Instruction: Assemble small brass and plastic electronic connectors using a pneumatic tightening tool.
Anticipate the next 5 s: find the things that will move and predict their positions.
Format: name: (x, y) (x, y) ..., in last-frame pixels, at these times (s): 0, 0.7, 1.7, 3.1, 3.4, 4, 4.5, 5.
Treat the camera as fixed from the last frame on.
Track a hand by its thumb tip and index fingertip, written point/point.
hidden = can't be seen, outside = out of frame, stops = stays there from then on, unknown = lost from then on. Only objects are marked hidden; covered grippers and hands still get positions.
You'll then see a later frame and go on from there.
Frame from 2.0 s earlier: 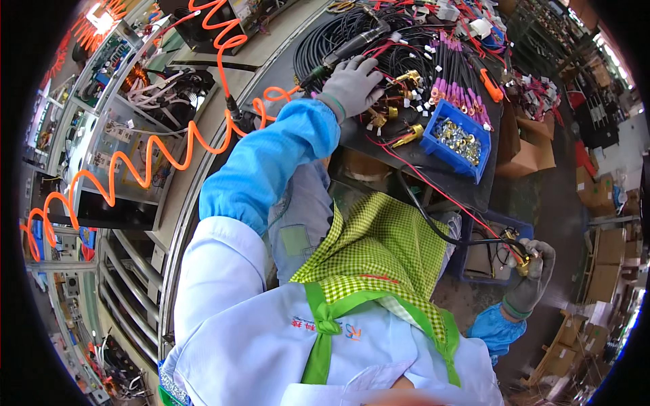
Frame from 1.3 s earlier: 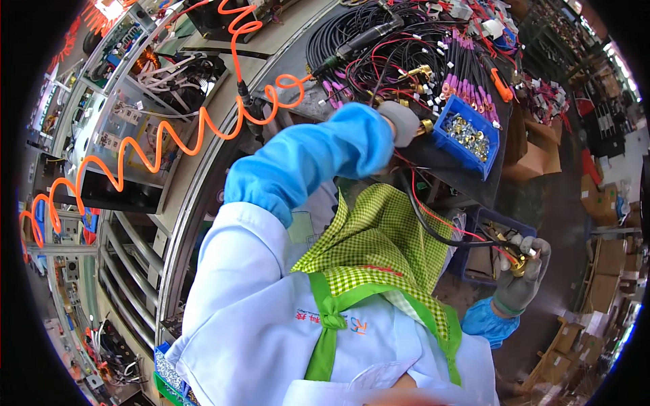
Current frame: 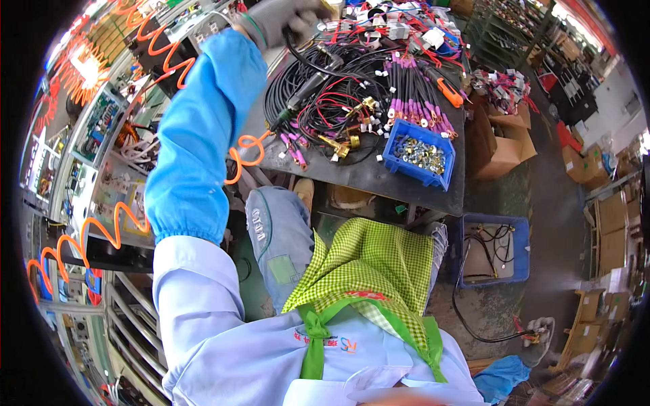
brass connector with black hose and red wire (first): (531, 336) (480, 276) (452, 240) (416, 284) (422, 283) (430, 273) (428, 245) (421, 250)
short black cable with pink-sleeved lugs: hidden hidden (431, 47) (410, 249) (420, 251) (419, 244) hidden hidden
left hand: (315, 6)/(323, 11) (359, 83)/(355, 81) (432, 15)/(436, 6) (409, 266)/(421, 243) (417, 257)/(434, 240) (410, 140)/(406, 137) (428, 225)/(425, 217) (421, 229)/(416, 225)
right hand: (550, 329)/(544, 322) (492, 266)/(480, 260) (464, 220)/(453, 219) (422, 272)/(407, 262) (433, 271)/(420, 261) (444, 257)/(431, 249) (442, 230)/(433, 220) (433, 238)/(424, 224)

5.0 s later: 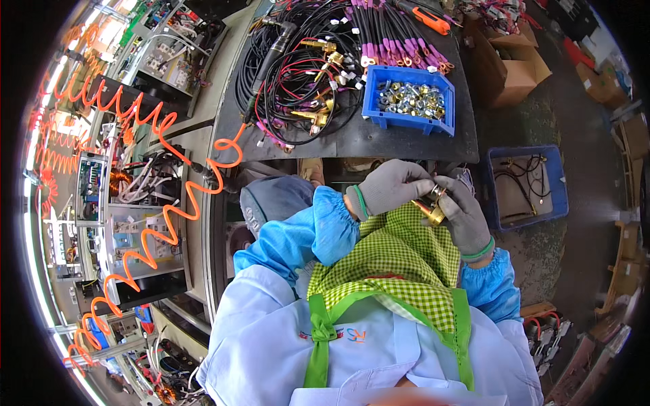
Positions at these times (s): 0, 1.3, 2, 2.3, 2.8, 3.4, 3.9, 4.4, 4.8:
brass connector with black hose and red wire (first): (435, 214) (436, 216) (441, 205) (443, 209) (449, 211) (422, 201) (426, 190) (431, 213) (431, 223)
left hand: (430, 188)/(426, 184) (435, 107)/(425, 102) (433, 180)/(430, 171) (430, 182)/(431, 178) (445, 154)/(435, 140) (414, 98)/(414, 93) (432, 165)/(427, 166) (425, 196)/(431, 186) (427, 209)/(430, 200)
right hand: (446, 198)/(435, 181) (449, 196)/(440, 187) (452, 186)/(442, 175) (452, 189)/(440, 174) (458, 190)/(449, 180) (439, 190)/(432, 180) (439, 176)/(432, 170) (439, 199)/(435, 193) (439, 209)/(436, 206)

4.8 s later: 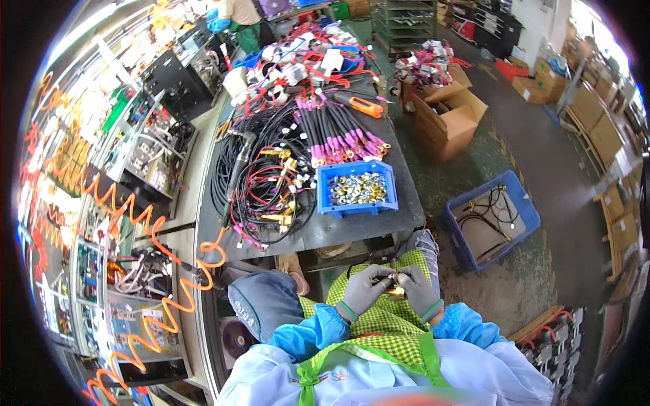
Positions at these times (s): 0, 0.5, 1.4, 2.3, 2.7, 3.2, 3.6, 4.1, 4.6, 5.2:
brass connector with black hose and red wire (first): (396, 290) (395, 287) (389, 282) (286, 289) (280, 291) (289, 287) (264, 286) (256, 287) (284, 339) (278, 314)
black pneumatic ratchet wrench: (240, 164) (240, 164) (240, 164) (250, 169) (256, 174) (233, 162) (228, 220) (231, 222) (280, 248) (298, 211)
left hand: (388, 280)/(389, 272) (386, 278)/(383, 261) (377, 307)/(371, 285) (270, 271)/(288, 264) (266, 272)/(283, 265) (276, 270)/(290, 265) (252, 277)/(259, 258) (271, 282)/(267, 268) (285, 320)/(298, 321) (267, 302)/(275, 294)
right hand: (398, 277)/(397, 274) (399, 271)/(395, 272) (388, 270)/(383, 265) (243, 166)/(232, 163) (243, 173)/(231, 177) (234, 168)/(212, 166) (222, 248)/(211, 232) (210, 276)/(213, 246) (264, 277)/(245, 282) (286, 248)/(277, 225)

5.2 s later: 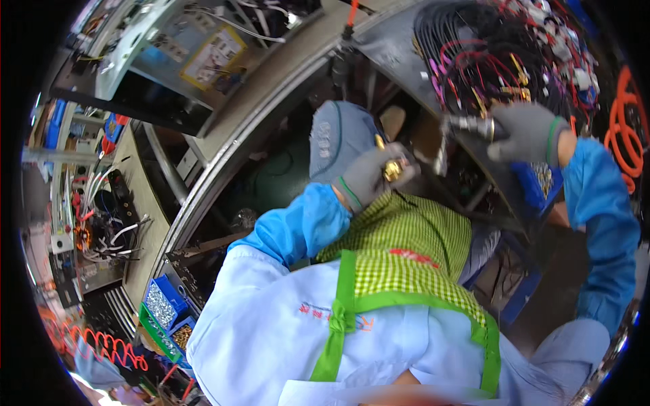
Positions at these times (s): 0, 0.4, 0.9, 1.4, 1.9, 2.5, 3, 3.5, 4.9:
brass connector with black hose and red wire (first): (391, 170) (381, 158) (373, 143) (377, 152) (382, 157) (381, 156) (384, 160) (395, 178) (545, 336)
black pneumatic ratchet wrench: (504, 130) (476, 115) (462, 107) (460, 119) (458, 122) (457, 120) (458, 116) (504, 30) (496, 59)
left hand: (399, 151)/(408, 151) (389, 130)/(409, 135) (380, 113)/(404, 124) (388, 123)/(411, 128) (390, 127)/(409, 133) (389, 127)/(411, 136) (394, 128)/(416, 137) (403, 150)/(421, 155) (506, 294)/(500, 293)
right hand: (496, 150)/(502, 125) (478, 146)/(468, 102) (463, 134)/(452, 95) (461, 132)/(445, 104) (462, 139)/(446, 103) (463, 145)/(446, 109) (462, 137)/(441, 102) (501, 54)/(488, 46) (550, 347)/(550, 344)

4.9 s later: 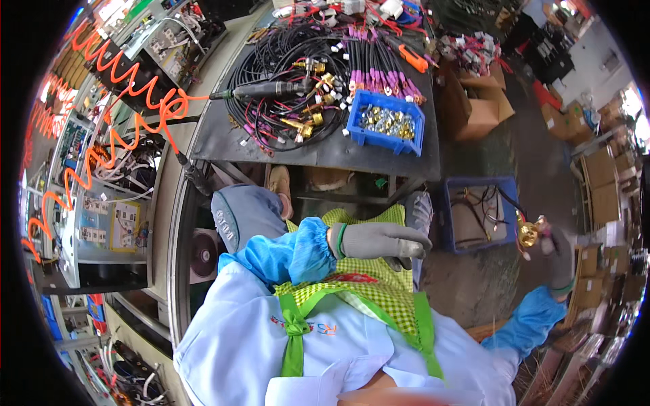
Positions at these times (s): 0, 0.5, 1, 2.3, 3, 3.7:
brass connector with black hose and red wire (first): (527, 233) (486, 206) hidden hidden hidden hidden
brass connector with black hose and red wire (second): (302, 128) (302, 128) (302, 128) (229, 42) (317, 82) (309, 97)
left hand: (418, 250)/(428, 247) (407, 199)/(412, 200) (300, 98)/(298, 100) (244, 32)/(245, 28) (313, 97)/(302, 76) (291, 101)/(285, 76)
right hand: (541, 237)/(541, 233) (493, 209)/(498, 199) (390, 109)/(380, 91) (379, 121)/(375, 113) (317, 94)/(314, 94) (333, 81)/(324, 82)

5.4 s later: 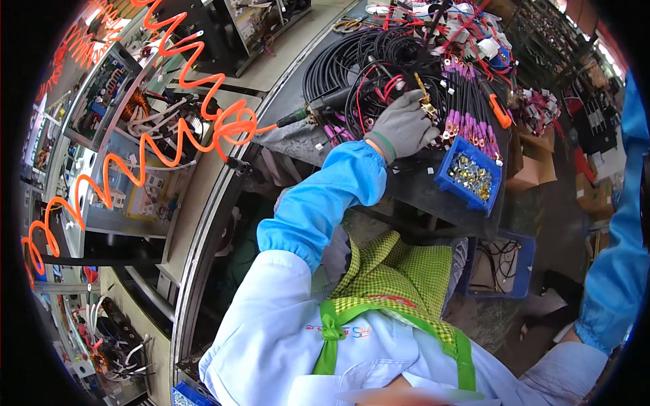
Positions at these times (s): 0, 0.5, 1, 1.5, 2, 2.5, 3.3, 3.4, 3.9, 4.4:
brass connector with black hose and red wire (second): hidden hidden hidden (606, 92) hidden (620, 180) (408, 281) (368, 296) (326, 237) (459, 283)
silver bolt: hidden hidden hidden hidden hidden hidden (468, 277) (480, 290) (476, 320) (479, 288)
left hand: (478, 153)/(470, 145) (469, 129)/(457, 97) (464, 96)/(459, 78) (451, 98)/(457, 101) (452, 101)/(461, 115) (479, 203)/(492, 119) (403, 307)/(420, 285) (353, 321)/(385, 302) (339, 285)/(367, 252) (446, 278)/(472, 273)

